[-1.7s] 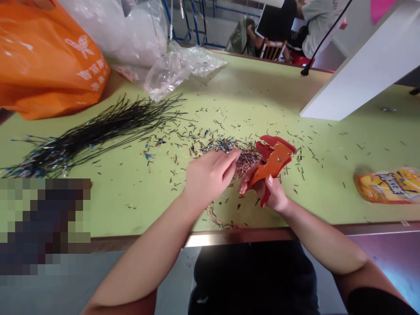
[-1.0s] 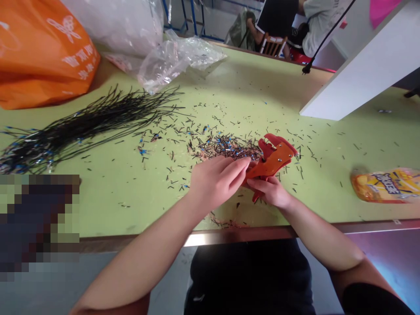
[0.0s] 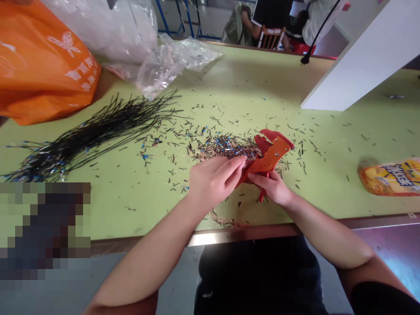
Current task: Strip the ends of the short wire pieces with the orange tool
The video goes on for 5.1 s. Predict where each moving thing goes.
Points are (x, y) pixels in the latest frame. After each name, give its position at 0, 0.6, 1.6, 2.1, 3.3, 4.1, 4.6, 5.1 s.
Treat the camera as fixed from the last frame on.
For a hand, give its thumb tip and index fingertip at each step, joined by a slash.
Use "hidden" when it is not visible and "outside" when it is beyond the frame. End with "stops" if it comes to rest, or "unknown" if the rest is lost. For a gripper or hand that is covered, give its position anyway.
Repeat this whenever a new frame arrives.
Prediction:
orange and red wire stripper: (271, 156) (270, 158) (269, 158) (269, 159) (263, 160) (263, 162) (257, 165) (257, 164)
short black wire pieces: (247, 158) (250, 160) (255, 164) (254, 166) (235, 149) (232, 148) (235, 152) (235, 153)
left hand: (239, 164)/(244, 161) (241, 165)/(245, 162) (246, 174)/(253, 170) (247, 174)/(253, 172) (229, 154)/(233, 154) (227, 152)/(230, 150) (230, 155)/(235, 154) (231, 155)/(233, 155)
right hand: (248, 175)/(242, 173) (247, 178)/(242, 178) (251, 176)/(247, 184) (251, 174)/(251, 191) (254, 179)/(239, 181) (250, 178)/(245, 183) (248, 181)/(244, 187) (245, 177)/(247, 189)

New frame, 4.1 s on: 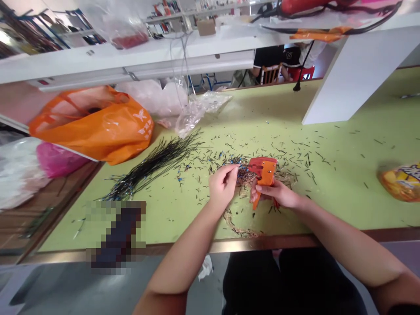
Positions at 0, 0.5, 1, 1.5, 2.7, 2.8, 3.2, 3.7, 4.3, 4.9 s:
orange and red wire stripper: (266, 174) (262, 177) (262, 177) (262, 176) (299, 154) (288, 157) (267, 172) (271, 171) (274, 170) (271, 164)
short black wire pieces: (240, 165) (244, 169) (244, 169) (243, 169) (216, 159) (230, 163) (253, 173) (256, 176) (259, 177) (245, 167)
left hand: (236, 169)/(239, 167) (239, 171)/(243, 171) (240, 171)/(243, 171) (239, 171)/(243, 171) (214, 159)/(216, 161) (227, 164)/(229, 165) (247, 177)/(251, 175) (252, 181)/(253, 184) (254, 183)/(256, 187) (242, 171)/(245, 172)
right hand: (255, 188)/(254, 194) (254, 191)/(253, 198) (252, 187)/(257, 199) (253, 187)/(257, 199) (292, 154)/(284, 165) (280, 161)/(273, 169) (263, 180)/(251, 182) (268, 176)/(255, 178) (270, 174)/(259, 177) (272, 159)/(262, 179)

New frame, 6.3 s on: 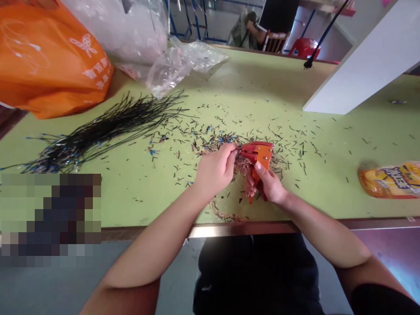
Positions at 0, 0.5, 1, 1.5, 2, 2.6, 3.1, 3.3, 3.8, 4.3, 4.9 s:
orange and red wire stripper: (261, 158) (301, 142) (264, 156) (265, 156) (270, 156) (268, 155) (260, 159) (260, 159) (259, 160) (259, 161) (298, 147)
short black wire pieces: (238, 149) (215, 136) (247, 154) (251, 159) (256, 162) (255, 162) (235, 145) (238, 148) (239, 150) (237, 150) (226, 143)
left hand: (232, 152)/(235, 153) (214, 140)/(219, 141) (241, 159)/(243, 161) (245, 165)/(246, 169) (249, 169)/(250, 173) (248, 169)/(251, 174) (228, 148)/(236, 145) (233, 152)/(234, 148) (232, 154)/(235, 151) (234, 154)/(236, 154) (225, 148)/(226, 149)
right hand: (257, 161)/(253, 185) (293, 140)/(280, 156) (261, 162)/(247, 168) (260, 163)/(248, 164) (268, 161)/(252, 162) (271, 159)/(256, 180) (269, 157)/(246, 180) (272, 156)/(247, 181) (266, 161)/(246, 184) (258, 165)/(249, 188) (292, 147)/(275, 163)

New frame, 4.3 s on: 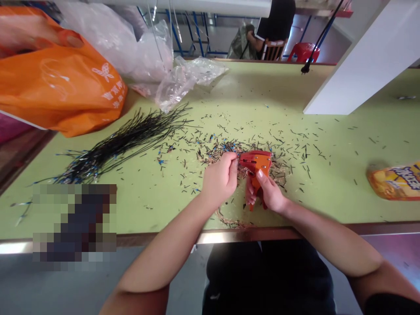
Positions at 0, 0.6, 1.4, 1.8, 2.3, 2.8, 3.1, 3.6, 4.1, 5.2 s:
orange and red wire stripper: (259, 166) (297, 151) (267, 161) (267, 161) (265, 157) (260, 163) (260, 163) (261, 166) (259, 165) (256, 167)
short black wire pieces: (238, 157) (226, 151) (253, 167) (255, 168) (242, 153) (242, 156) (241, 158) (240, 159) (239, 157) (236, 158)
left hand: (235, 161)/(237, 160) (226, 156)/(227, 156) (248, 172)/(249, 179) (250, 174)/(251, 178) (232, 158)/(239, 157) (235, 159)/(237, 157) (234, 160)/(236, 161) (236, 160)/(235, 162) (235, 159)/(235, 162) (232, 160)/(233, 162)
right hand: (258, 171)/(252, 193) (291, 151)/(276, 167) (263, 168)/(250, 173) (267, 166)/(255, 181) (271, 155)/(254, 180) (265, 164)/(250, 187) (260, 166)/(253, 189) (256, 169)/(256, 192) (256, 171)/(250, 192) (255, 169)/(247, 192)

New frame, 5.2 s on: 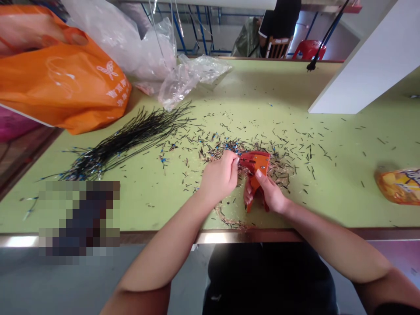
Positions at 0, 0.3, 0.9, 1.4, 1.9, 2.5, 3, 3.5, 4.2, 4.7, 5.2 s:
orange and red wire stripper: (259, 167) (258, 168) (259, 166) (261, 165) (262, 164) (271, 163) (273, 163) (274, 161) (270, 161) (265, 163) (263, 164)
short black wire pieces: (239, 157) (239, 156) (239, 155) (240, 158) (241, 157) (241, 155) (256, 166) (259, 169) (259, 171) (247, 152) (243, 156)
left hand: (234, 160)/(235, 161) (233, 158)/(235, 160) (233, 158)/(235, 159) (235, 160)/(236, 161) (237, 161)/(238, 162) (235, 159)/(237, 158) (250, 171)/(251, 174) (253, 174)/(254, 177) (252, 174)/(254, 177) (236, 159)/(244, 155) (235, 159)/(240, 158)
right hand: (258, 169)/(249, 192) (262, 169)/(247, 192) (262, 168)/(248, 188) (258, 167)/(254, 192) (261, 172)/(257, 194) (265, 172)/(250, 176) (268, 168)/(253, 170) (274, 165)/(254, 170) (273, 162)/(262, 186) (273, 161)/(252, 184) (269, 167)/(251, 191)

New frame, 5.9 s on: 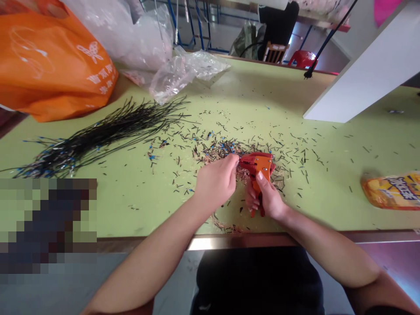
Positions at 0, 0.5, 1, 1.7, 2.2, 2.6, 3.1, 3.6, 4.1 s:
orange and red wire stripper: (261, 168) (295, 154) (266, 166) (270, 165) (269, 160) (267, 166) (264, 167) (261, 170) (261, 169)
short black wire pieces: (240, 157) (224, 149) (250, 167) (257, 172) (247, 164) (243, 159) (236, 154) (241, 159) (239, 157)
left hand: (231, 163)/(237, 165) (221, 152)/(225, 153) (243, 171)/(244, 174) (250, 178)/(249, 184) (243, 170)/(245, 173) (238, 163)/(240, 168) (230, 157)/(233, 156) (233, 161)/(236, 161) (231, 160)/(236, 160)
right hand: (258, 172)/(253, 196) (290, 156)/(274, 174) (265, 174)/(244, 177) (268, 169)/(251, 174) (276, 157)/(255, 178) (277, 168)/(251, 186) (276, 164)/(250, 188) (265, 170)/(249, 195) (261, 170)/(251, 196)

